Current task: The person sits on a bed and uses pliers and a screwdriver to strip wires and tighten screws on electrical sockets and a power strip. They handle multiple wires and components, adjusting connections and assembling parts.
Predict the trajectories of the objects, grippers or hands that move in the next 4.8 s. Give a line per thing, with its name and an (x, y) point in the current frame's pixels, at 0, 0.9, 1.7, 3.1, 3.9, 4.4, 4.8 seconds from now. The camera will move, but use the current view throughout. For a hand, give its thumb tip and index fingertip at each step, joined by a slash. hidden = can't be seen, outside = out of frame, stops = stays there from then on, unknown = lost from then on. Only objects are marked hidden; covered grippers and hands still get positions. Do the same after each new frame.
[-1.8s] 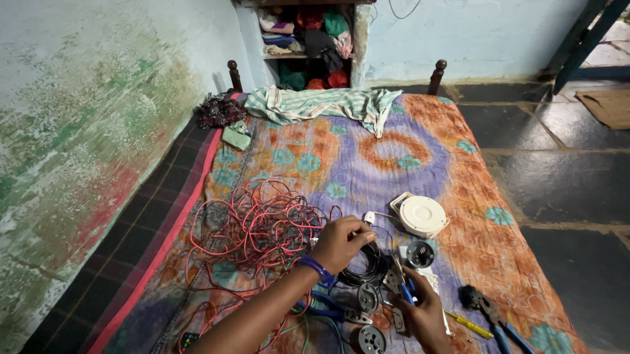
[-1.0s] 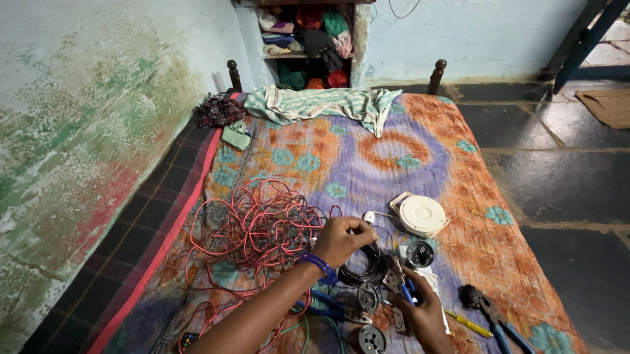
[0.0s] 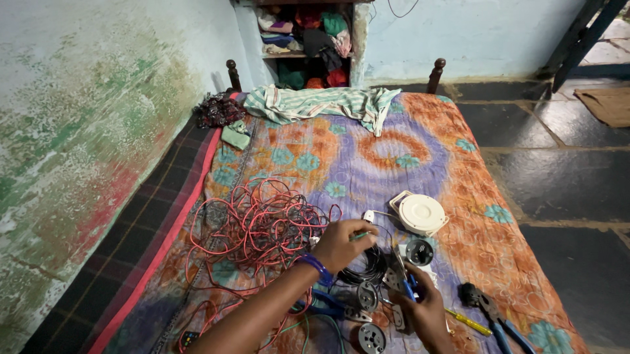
small blue-handled wire stripper: (406, 276) (388, 271) (393, 270) (398, 275) (397, 275) (399, 274) (403, 274)
left hand: (375, 239)/(377, 233) (366, 242)/(366, 230) (369, 244)/(368, 245) (366, 248)/(373, 245) stops
right hand: (390, 295)/(402, 264) (375, 288)/(387, 254) (381, 281)/(394, 249) (381, 287)/(386, 261) (380, 286)/(398, 249) (382, 288)/(393, 257) (390, 284)/(399, 261)

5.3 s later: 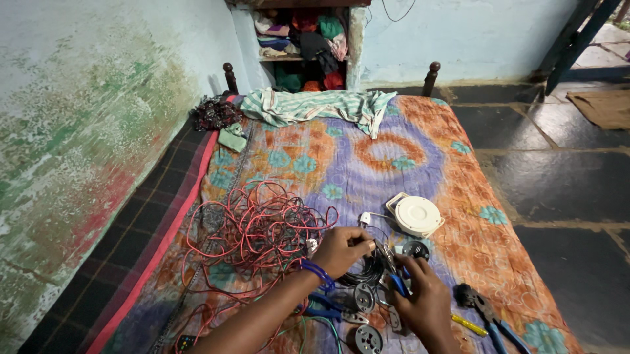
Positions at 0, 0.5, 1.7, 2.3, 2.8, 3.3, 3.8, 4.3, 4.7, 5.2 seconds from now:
green wire: (307, 316) (306, 318) (313, 327) (290, 315) (309, 315) (304, 316) (297, 317) stops
left hand: (372, 244)/(372, 247) (376, 246)/(377, 243) (391, 240)/(391, 241) (388, 215)/(382, 216) (403, 229)/(396, 228) (388, 231)/(386, 231) (373, 229)/(367, 230) (388, 232)/(384, 232) (397, 237)/(397, 234) (397, 235)/(393, 233)
right hand: (386, 283)/(397, 259) (395, 282)/(406, 250) (374, 327)/(387, 325) (389, 231)/(379, 227) (397, 243)/(398, 234) (380, 247)/(385, 238) (375, 242)/(367, 238) (387, 243)/(377, 238) stops

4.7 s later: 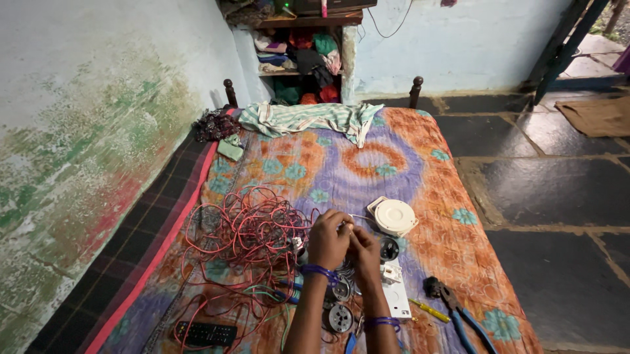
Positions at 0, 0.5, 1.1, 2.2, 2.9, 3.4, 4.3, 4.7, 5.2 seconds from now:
green wire: (269, 291) (268, 291) (270, 292) (271, 294) (271, 291) (281, 301) (318, 281) (318, 283) (288, 289)
white square socket: (390, 273) (390, 273) (390, 273) (390, 273) (390, 273) (390, 273) (395, 268) (382, 263) (353, 243)
left hand: (349, 225)/(348, 222) (350, 223)/(348, 222) (351, 223)/(349, 222) (350, 220)/(345, 221) (361, 223)/(354, 225) (380, 223)/(373, 226) (392, 267)/(386, 264) (380, 260)/(377, 261) (343, 243)/(345, 241)
right hand: (351, 230)/(342, 227) (349, 233)/(343, 228) (350, 233)/(345, 229) (348, 234)/(346, 231) (359, 237)/(354, 237) (390, 277)/(384, 275) (383, 283)/(381, 281) (381, 283)/(376, 281) (359, 266)/(357, 263)

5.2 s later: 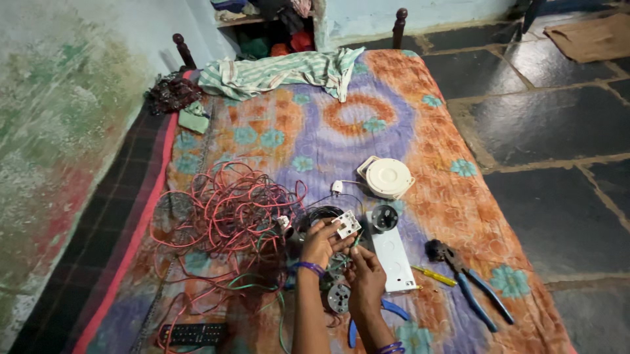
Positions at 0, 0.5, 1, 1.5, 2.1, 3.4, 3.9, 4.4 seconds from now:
green wire: (278, 286) (309, 279) (313, 280) (318, 276) (317, 272) (318, 263) stops
white square socket: (346, 224) (330, 226) (329, 227) (333, 233) stops
left hand: (335, 224)/(338, 221) (321, 226)/(325, 222) (324, 229)/(327, 222) (329, 232)/(333, 223) (331, 234)/(336, 228) (332, 234)/(336, 231) (335, 231)/(338, 228) (329, 232)/(335, 231)
right hand: (356, 250)/(354, 246) (337, 250)/(334, 252) (337, 252)/(333, 257) (343, 250)/(338, 252) (342, 246)/(339, 251) (338, 248)/(337, 247) (350, 246)/(342, 251) (345, 249)/(340, 255)

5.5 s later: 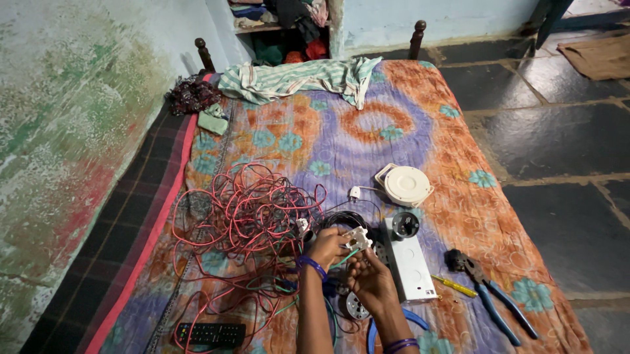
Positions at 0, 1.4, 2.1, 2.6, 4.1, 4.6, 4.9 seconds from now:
green wire: (340, 263) (343, 254) (345, 259) (348, 258) (349, 269) (358, 236) (360, 228)
white square socket: (356, 239) (352, 235) (358, 245) (359, 247) (363, 257) (348, 230) (349, 227)
left hand: (349, 237)/(351, 236) (343, 240)/(346, 237) (349, 247)/(350, 244) (352, 254)/(354, 251) (364, 256)/(369, 251) (356, 232)/(356, 223) (354, 229)/(353, 219)
right hand: (369, 250)/(361, 256) (365, 247)/(363, 254) (378, 244)/(374, 250) (380, 248)/(375, 246) (379, 248)/(373, 247) (365, 243)/(363, 243) (352, 244)/(351, 243)

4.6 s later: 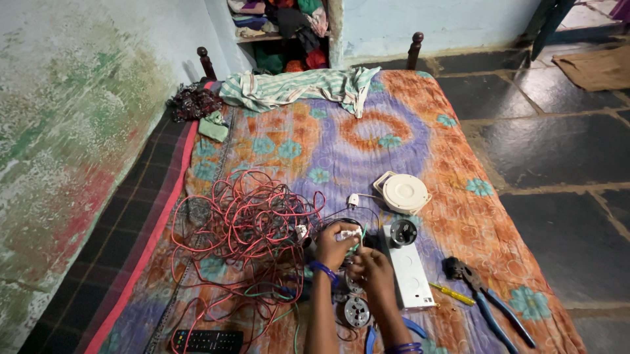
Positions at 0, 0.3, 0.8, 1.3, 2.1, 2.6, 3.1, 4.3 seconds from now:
green wire: (358, 243) (360, 235) (341, 240) (335, 242) (332, 248) (337, 244) stops
white square socket: (348, 236) (349, 234) (327, 219) (311, 220) (323, 225) (328, 228) stops
left hand: (357, 238)/(356, 229) (354, 236)/(353, 225) (329, 221)/(324, 211) (296, 212)/(304, 206) (309, 217)/(315, 212) (317, 216)/(321, 213) (321, 219)/(323, 215) (334, 241)/(331, 217)
right hand: (365, 250)/(363, 249) (352, 250)/(351, 250) (342, 252)/(331, 254) (339, 255)/(330, 249) (339, 252)/(331, 256) (341, 249)/(333, 254) stops

